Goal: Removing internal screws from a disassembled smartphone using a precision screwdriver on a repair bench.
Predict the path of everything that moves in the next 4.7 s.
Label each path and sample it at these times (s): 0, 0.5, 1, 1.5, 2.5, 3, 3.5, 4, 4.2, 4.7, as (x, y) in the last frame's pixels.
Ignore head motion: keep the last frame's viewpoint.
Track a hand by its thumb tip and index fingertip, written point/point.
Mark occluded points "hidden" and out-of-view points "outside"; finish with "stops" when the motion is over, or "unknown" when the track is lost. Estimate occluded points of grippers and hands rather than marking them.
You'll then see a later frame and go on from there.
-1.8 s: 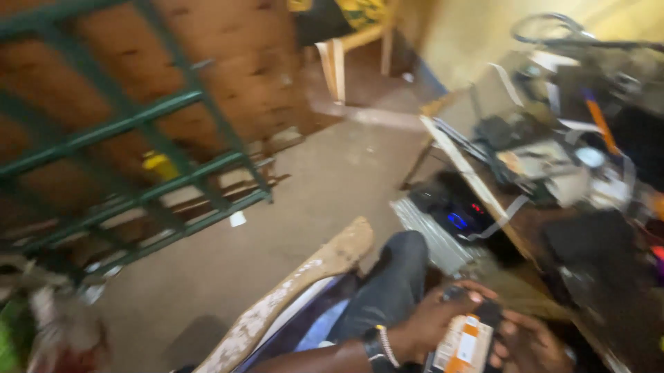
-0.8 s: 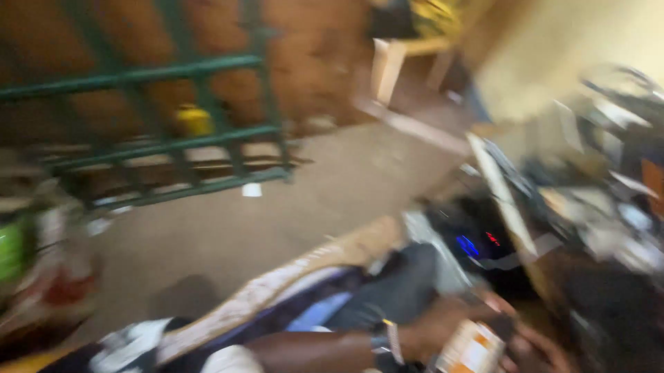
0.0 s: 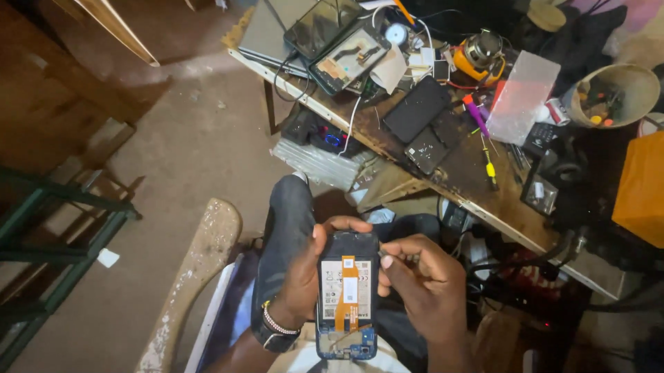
opened smartphone with orange ribbon cable: (349, 295) (347, 296) (351, 296) (356, 285) (360, 267) (384, 275) (370, 285) (373, 297) stops
purple screwdriver with orange cap: (477, 117) (477, 117) (477, 117) (477, 117) (490, 118) (469, 127) (576, 194) (531, 293) (510, 301) (442, 345)
small black plastic phone cover piece: (351, 243) (351, 243) (360, 243) (363, 232) (364, 223) (389, 229) (378, 236) (382, 251) stops
left hand: (320, 230)/(370, 231) (346, 240)/(371, 232) (340, 232)/(370, 233) (351, 222)/(371, 217) (357, 218)/(369, 215) (376, 220)/(394, 220) (363, 229)/(386, 227) (368, 244)/(393, 242) (365, 247)/(389, 243) (378, 254)/(390, 243)
right hand: (386, 258)/(386, 254) (384, 257)/(381, 253) (381, 257)/(383, 254) (380, 247)/(382, 243) (494, 142)/(491, 130) (473, 142)/(475, 124) (550, 198)/(530, 184) (451, 299)/(447, 286) (446, 300)/(448, 287) (402, 314)/(388, 298)

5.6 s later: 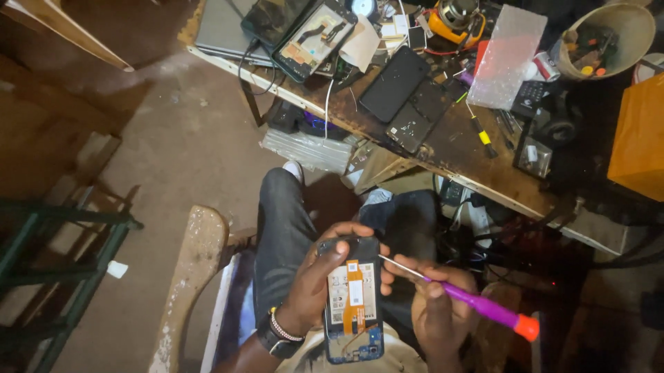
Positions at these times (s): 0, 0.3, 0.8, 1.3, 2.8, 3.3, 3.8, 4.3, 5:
opened smartphone with orange ribbon cable: (353, 300) (350, 298) (345, 294) (347, 289) (351, 288) (348, 285) (347, 279) (358, 251) (396, 231)
purple screwdriver with orange cap: (472, 301) (425, 335) (451, 304) (436, 244) (440, 234) (456, 117) (477, 107) (462, 101) (462, 101)
small black plastic phone cover piece: (359, 250) (354, 251) (348, 247) (352, 238) (393, 226) (438, 119) (432, 103) stops
left hand: (345, 248)/(370, 237) (328, 249)/(367, 238) (318, 242)/(361, 233) (342, 234)/(363, 227) (317, 215)/(367, 224) (314, 213)/(357, 222) (313, 211)/(356, 218) (298, 209)/(341, 196) (311, 224)/(342, 189)
right hand: (433, 290)/(428, 276) (397, 292)/(382, 275) (404, 269)/(391, 263) (414, 248)/(404, 243) (407, 229)/(412, 224) (445, 121)/(447, 117) (467, 118)/(473, 113) (443, 172)/(439, 181) (459, 233)/(438, 231)

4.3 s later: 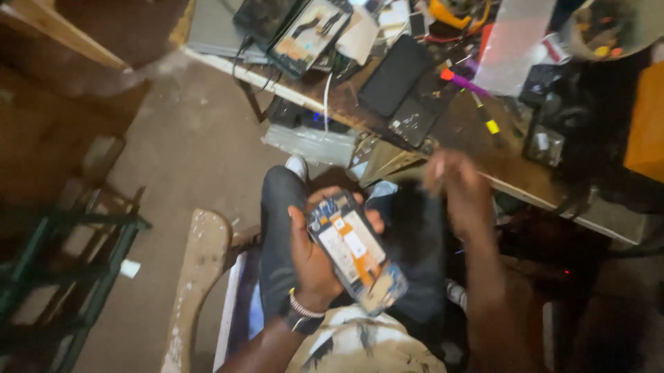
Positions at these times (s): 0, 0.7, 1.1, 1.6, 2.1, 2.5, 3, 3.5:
opened smartphone with orange ribbon cable: (356, 251) (395, 228) (406, 232) (373, 245) (348, 214) stops
left hand: (293, 210)/(338, 195) (306, 225)/(338, 188) (307, 222)/(355, 193) (340, 203)/(407, 232) (303, 190)/(376, 202) (309, 189)/(371, 205) (309, 190)/(369, 204) (307, 191)/(377, 206)
right hand: (443, 165)/(440, 174) (460, 228)/(439, 227) (471, 220)/(448, 215) (438, 200)/(425, 189) (362, 268)/(359, 271) (352, 272)/(359, 263) (352, 265)/(360, 267) (368, 267)/(360, 263)

